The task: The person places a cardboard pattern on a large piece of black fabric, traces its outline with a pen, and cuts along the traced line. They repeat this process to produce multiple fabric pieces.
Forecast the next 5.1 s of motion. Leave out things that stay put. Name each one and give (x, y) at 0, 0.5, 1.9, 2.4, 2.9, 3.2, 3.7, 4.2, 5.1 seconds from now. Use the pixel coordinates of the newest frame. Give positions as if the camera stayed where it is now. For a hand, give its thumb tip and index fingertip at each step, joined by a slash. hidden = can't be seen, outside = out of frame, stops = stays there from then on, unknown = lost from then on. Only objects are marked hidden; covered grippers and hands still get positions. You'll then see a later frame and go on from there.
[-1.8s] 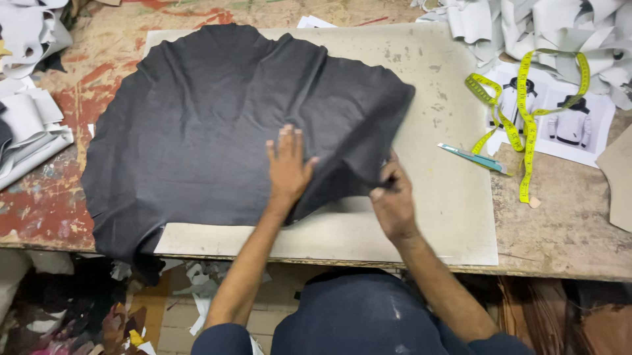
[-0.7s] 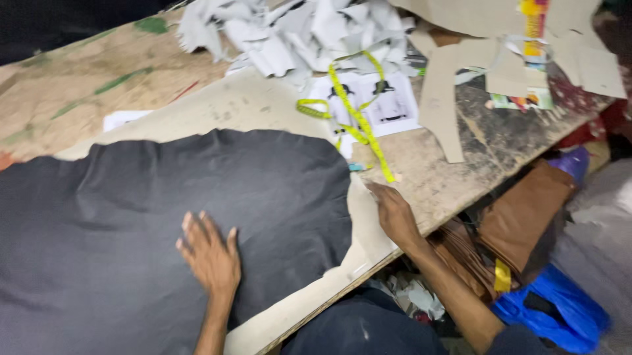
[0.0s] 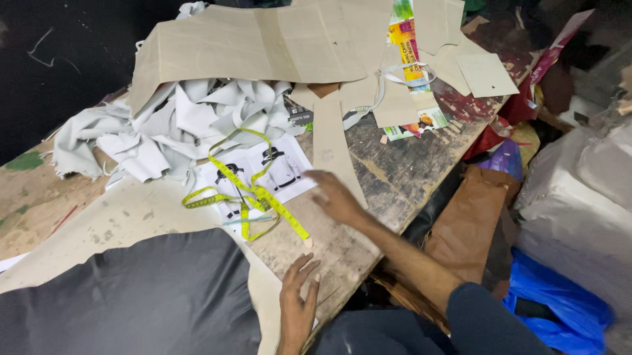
tan cardboard pattern with rounded corner: hidden hidden (387, 69) (417, 102) (457, 145) (382, 234) (405, 122) (369, 166) hidden
cardboard pattern piece with colorful cereal-box print: (408, 56) (427, 46) (369, 18) (411, 57) stops
narrow white strip: (381, 87) (381, 87) outside (354, 69) stops
left hand: (319, 280)/(318, 263) (385, 141)/(379, 115) (356, 47)/(354, 24) (406, 94)/(406, 76) (373, 181)/(345, 161) (319, 263)/(303, 248) (234, 343)/(213, 331) outside/(244, 341) outside
right hand: (318, 197)/(312, 175) (441, 106)/(448, 108) (384, 72)/(384, 71) unknown

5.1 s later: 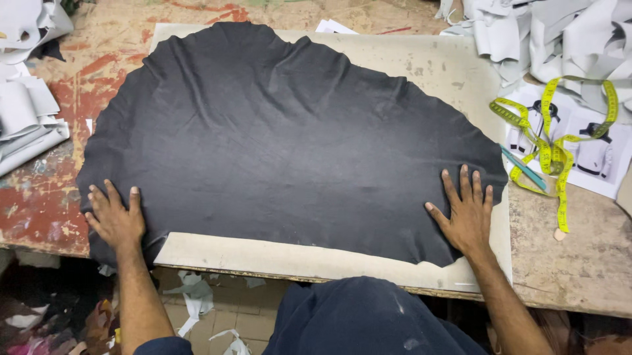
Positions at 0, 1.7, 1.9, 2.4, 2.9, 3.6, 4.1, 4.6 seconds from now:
tan cardboard pattern with rounded corner: hidden outside outside (535, 98) (405, 144) (399, 144) (395, 142) (400, 126)
left hand: (137, 189)/(107, 181) (221, 132)/(220, 121) (214, 139)/(214, 129) (306, 168)/(304, 153) (332, 179)/(323, 160) (318, 183)/(317, 164) (317, 182)/(316, 164) (361, 179)/(357, 149)
right hand: (427, 205)/(446, 171) outside outside (571, 192)/(607, 172) (447, 191)/(471, 169) (461, 202)/(460, 184) (465, 204)/(458, 184) (446, 185)/(448, 162)

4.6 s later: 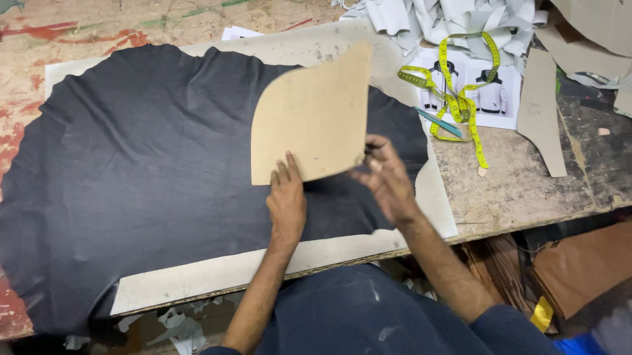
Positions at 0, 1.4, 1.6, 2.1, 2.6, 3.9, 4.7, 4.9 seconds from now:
tan cardboard pattern with rounded corner: (311, 120) (312, 139) (314, 140) (314, 144) (315, 145) (314, 188) stops
teal utility knife: (439, 122) (439, 122) (439, 122) (439, 122) (439, 122) (439, 122) (439, 122) (413, 127)
left hand: (297, 179)/(284, 152) (253, 193)/(252, 186) (254, 194)/(253, 187) (254, 197)/(253, 191) (257, 200)/(252, 189) (255, 251)/(256, 244) (259, 254)/(260, 247) (266, 235)/(280, 211)
right hand: (370, 166)/(369, 144) (393, 181)/(381, 168) (394, 182)/(380, 169) (393, 183)/(382, 171) (394, 185)/(384, 170) (384, 240)/(385, 216) (435, 147)/(429, 135) (417, 130)/(414, 121)

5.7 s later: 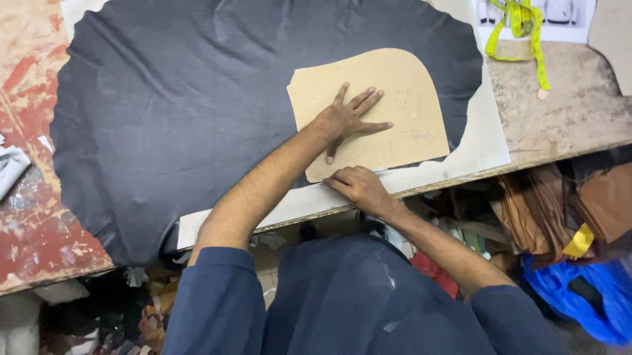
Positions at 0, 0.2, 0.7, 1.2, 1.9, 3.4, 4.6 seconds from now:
tan cardboard pattern with rounded corner: (368, 113) (367, 114) (363, 118) (374, 121) (347, 126) (276, 131) (279, 124)
teal utility knife: (370, 173) (359, 174) (508, 140) (476, 151) (430, 166) (311, 193) (384, 157)
left hand: (325, 167)/(393, 126) (324, 165)/(393, 125) (325, 170)/(390, 126) (336, 168)/(347, 120) (262, 192)/(255, 176) (232, 169)/(262, 143) (243, 167)/(238, 121)
right hand: (339, 189)/(328, 182) (328, 191)/(318, 183) (474, 156)/(461, 148) (432, 189)/(423, 181) (407, 173)/(413, 144) (332, 190)/(315, 181) (379, 164)/(385, 147)

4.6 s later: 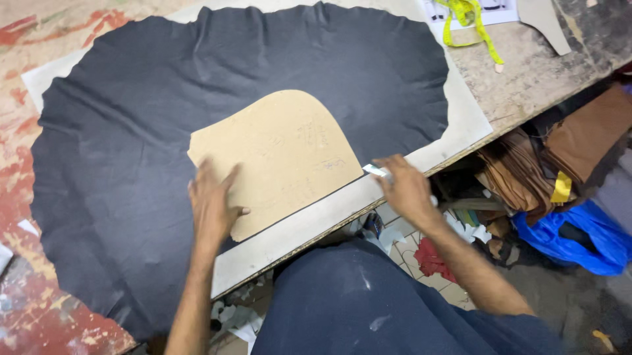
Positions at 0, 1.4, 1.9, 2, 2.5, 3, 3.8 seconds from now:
tan cardboard pattern with rounded corner: (275, 163) (405, 188) (408, 185) (409, 187) (400, 186) (398, 187) (371, 184)
teal utility knife: (385, 176) (461, 185) (466, 186) (465, 186) (465, 140) (456, 155) (440, 180)
left hand: (246, 213)/(234, 168) (430, 148)/(410, 106) (432, 150)/(413, 106) (432, 149)/(413, 106) (431, 149)/(408, 108) (430, 155)/(407, 107) (379, 259)/(336, 280)
right hand: (379, 181)/(381, 164) (447, 187)/(449, 156) (450, 186)/(451, 156) (451, 186)/(452, 156) (466, 147)/(463, 127) (428, 120)/(424, 112) (423, 192)/(409, 185)

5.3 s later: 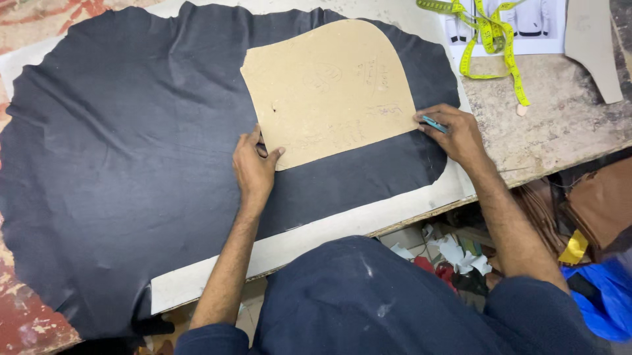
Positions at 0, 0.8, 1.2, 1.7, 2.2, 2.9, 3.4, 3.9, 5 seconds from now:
teal utility knife: (433, 124) (440, 124) (442, 122) (440, 122) (437, 127) (352, 162) (318, 166) (354, 156) (432, 124)
left hand: (283, 152)/(258, 126) (282, 151)/(260, 122) (282, 148)/(260, 122) (284, 148)/(263, 121) (285, 151)/(268, 121) (286, 157)/(296, 124) (284, 159)/(294, 126) (284, 160)/(297, 128) (279, 167)/(274, 146)
right hand: (422, 129)/(420, 117) (424, 130)/(424, 118) (423, 127)/(424, 116) (424, 126)/(424, 115) (423, 132)/(424, 120) (336, 166)/(324, 160) (298, 177)/(288, 171) (331, 170)/(319, 164) (425, 128)/(431, 115)

